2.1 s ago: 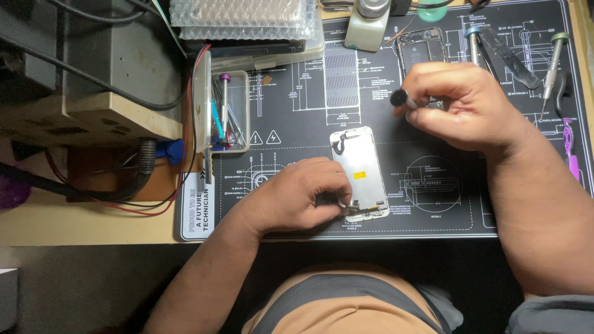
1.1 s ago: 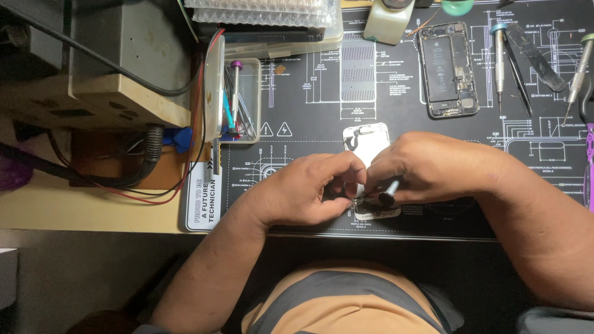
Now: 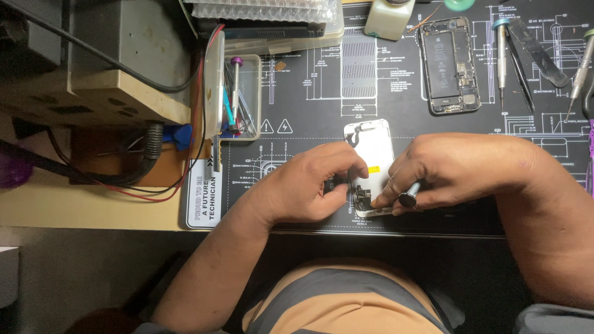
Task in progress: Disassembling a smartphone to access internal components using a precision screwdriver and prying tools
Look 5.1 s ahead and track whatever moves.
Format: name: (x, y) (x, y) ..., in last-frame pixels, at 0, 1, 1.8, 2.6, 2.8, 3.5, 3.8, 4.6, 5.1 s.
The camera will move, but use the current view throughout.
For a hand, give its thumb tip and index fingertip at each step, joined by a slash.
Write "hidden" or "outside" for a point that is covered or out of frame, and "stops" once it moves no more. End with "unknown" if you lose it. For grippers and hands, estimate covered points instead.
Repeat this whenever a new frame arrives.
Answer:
silver precision screwdriver with black cap: (412, 191) (409, 192) (409, 190) (465, 61) (457, 46) (446, 56) (438, 62) (435, 69) (433, 71)
left hand: (338, 186)/(365, 178) (345, 194)/(351, 195) (342, 187)/(366, 176) (354, 78)/(354, 85) (344, 64)/(343, 71) (357, 83)/(357, 73) (365, 91)/(370, 74) (373, 90)/(370, 89) (372, 93)/(368, 93)
right hand: (402, 212)/(377, 211) (416, 202)/(374, 211) (404, 211)/(376, 209) (481, 45)/(439, 44) (435, 55)/(433, 53) (418, 67)/(421, 61) (415, 71)/(415, 69) (411, 79)/(413, 76) (408, 81)/(410, 78)

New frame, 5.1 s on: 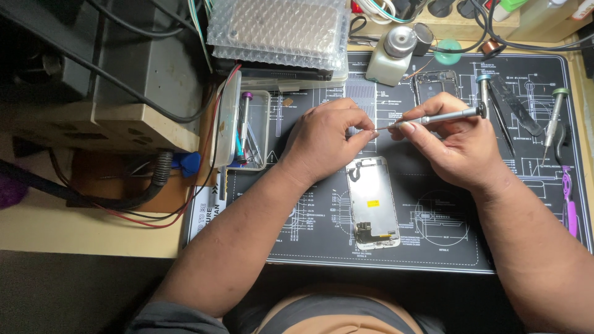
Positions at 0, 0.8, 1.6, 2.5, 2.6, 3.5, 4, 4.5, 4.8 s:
silver precision screwdriver with black cap: (428, 120) (446, 121) (421, 143) (414, 148) (412, 151) (423, 136) (405, 181) stops
left hand: (373, 134)/(369, 134) (359, 174)/(351, 178) (361, 174)/(353, 181) (365, 177)/(352, 181) (367, 177)/(353, 181) (365, 176)/(355, 180) (358, 168)/(353, 168) (358, 169)/(358, 169) (355, 173)/(349, 176)
right hand: (406, 127)/(408, 124) (421, 125)/(423, 128) (397, 154)/(399, 152) (393, 160)/(393, 156) (393, 162)/(392, 157) (403, 146)/(403, 149) (404, 180)/(378, 164) (401, 183)/(376, 166) (400, 181)/(375, 166)

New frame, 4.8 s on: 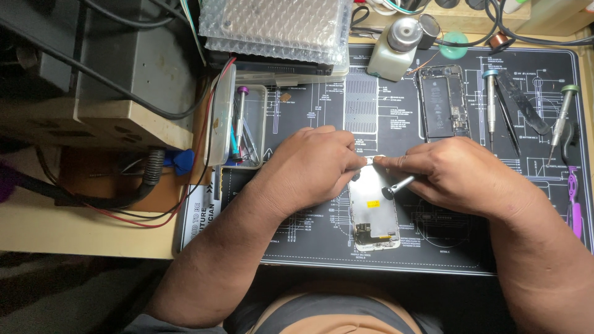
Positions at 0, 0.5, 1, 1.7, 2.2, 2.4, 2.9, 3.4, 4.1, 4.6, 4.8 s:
silver precision screwdriver with black cap: (403, 184) (403, 184) (462, 134) (411, 139) (405, 145) (402, 149) (389, 156) (386, 145) stops
left hand: (355, 172)/(349, 176) (362, 171)/(350, 174) (348, 179)/(352, 183) (363, 179)/(352, 182) (365, 180)/(355, 180) (366, 179)/(355, 181) (367, 180)/(349, 185) (368, 184)/(351, 189) (362, 178)/(356, 181) stops
right hand: (402, 181)/(376, 165) (402, 184)/(377, 165) (443, 137)/(417, 115) (396, 153)/(389, 146) (395, 158)/(388, 148) (392, 163)/(384, 153) (376, 168)/(390, 161) (386, 162)/(396, 112) (401, 140)/(404, 119) (392, 152)/(404, 132) (395, 145)/(401, 132)

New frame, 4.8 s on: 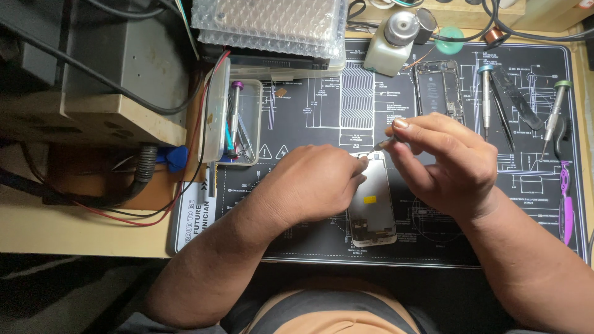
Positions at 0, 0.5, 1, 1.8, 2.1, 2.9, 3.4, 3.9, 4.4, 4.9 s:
silver precision screwdriver with black cap: (383, 145) (392, 139) (385, 141) (402, 105) (390, 105) (406, 102) (415, 120) (416, 124) (420, 123) (421, 122)
left hand: (359, 177)/(354, 176) (353, 177)/(356, 176) (357, 177)/(349, 182) (351, 190)/(357, 171) (351, 189)/(352, 171) (356, 180)/(350, 175) (354, 127)/(349, 119) (353, 128)/(355, 126) (358, 130)/(356, 127) (359, 132)/(359, 129)
right hand: (393, 141)/(399, 128) (388, 139)/(407, 126) (386, 149)/(399, 115) (380, 112)/(382, 100) (366, 107)/(366, 98) (383, 107)/(383, 92) (396, 127)/(397, 116) (396, 132)/(394, 121) (400, 130)/(405, 121) (399, 129)/(407, 121)

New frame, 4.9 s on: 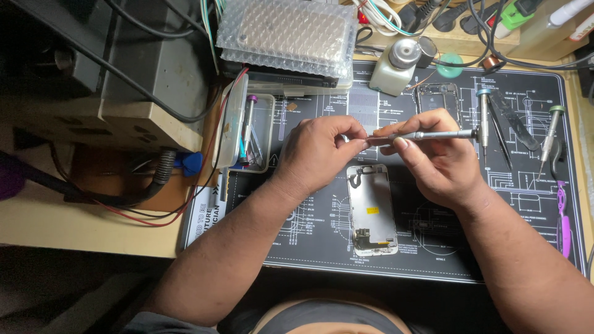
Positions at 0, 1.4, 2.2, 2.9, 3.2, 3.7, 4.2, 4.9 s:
silver precision screwdriver with black cap: (420, 136) (396, 158) (386, 159) (371, 157) (371, 161) (366, 162) (367, 158) (397, 146)
left hand: (363, 145)/(363, 142) (338, 157)/(345, 159) (338, 156)/(345, 159) (340, 157)/(345, 159) (339, 156)/(347, 159) (339, 157)/(346, 160) (346, 160)/(346, 160) (339, 156)/(345, 159)
right hand: (400, 143)/(407, 136) (379, 168)/(376, 159) (371, 173)/(379, 158) (366, 168)/(381, 134) (370, 161)/(380, 147) (369, 164)/(374, 143) (376, 158)/(377, 138) (385, 153)/(408, 101)

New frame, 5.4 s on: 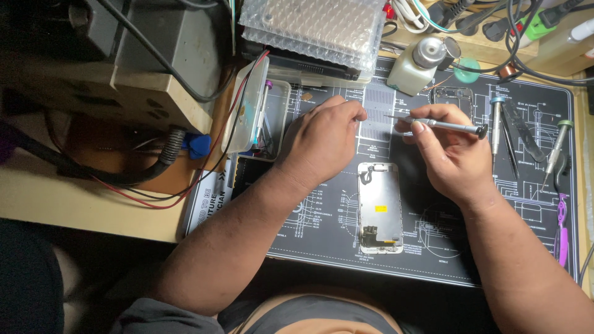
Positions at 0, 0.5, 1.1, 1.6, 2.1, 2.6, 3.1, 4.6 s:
silver precision screwdriver with black cap: (436, 124) (419, 121) (432, 129) (442, 125) (442, 127) (446, 128) (448, 129) (432, 154)
left hand: (350, 124)/(361, 122) (354, 132)/(362, 117) (369, 134)/(370, 109) (374, 132)/(381, 130) (382, 137)/(382, 130) (383, 137)/(382, 136) (386, 138)/(385, 133) (378, 159)/(369, 159)
right hand: (417, 127)/(414, 118) (402, 122)/(399, 114) (418, 132)/(412, 125) (428, 128)/(425, 125) (427, 129)/(423, 127) (430, 130)/(430, 127) (432, 131)/(428, 128) (411, 160)/(416, 164)

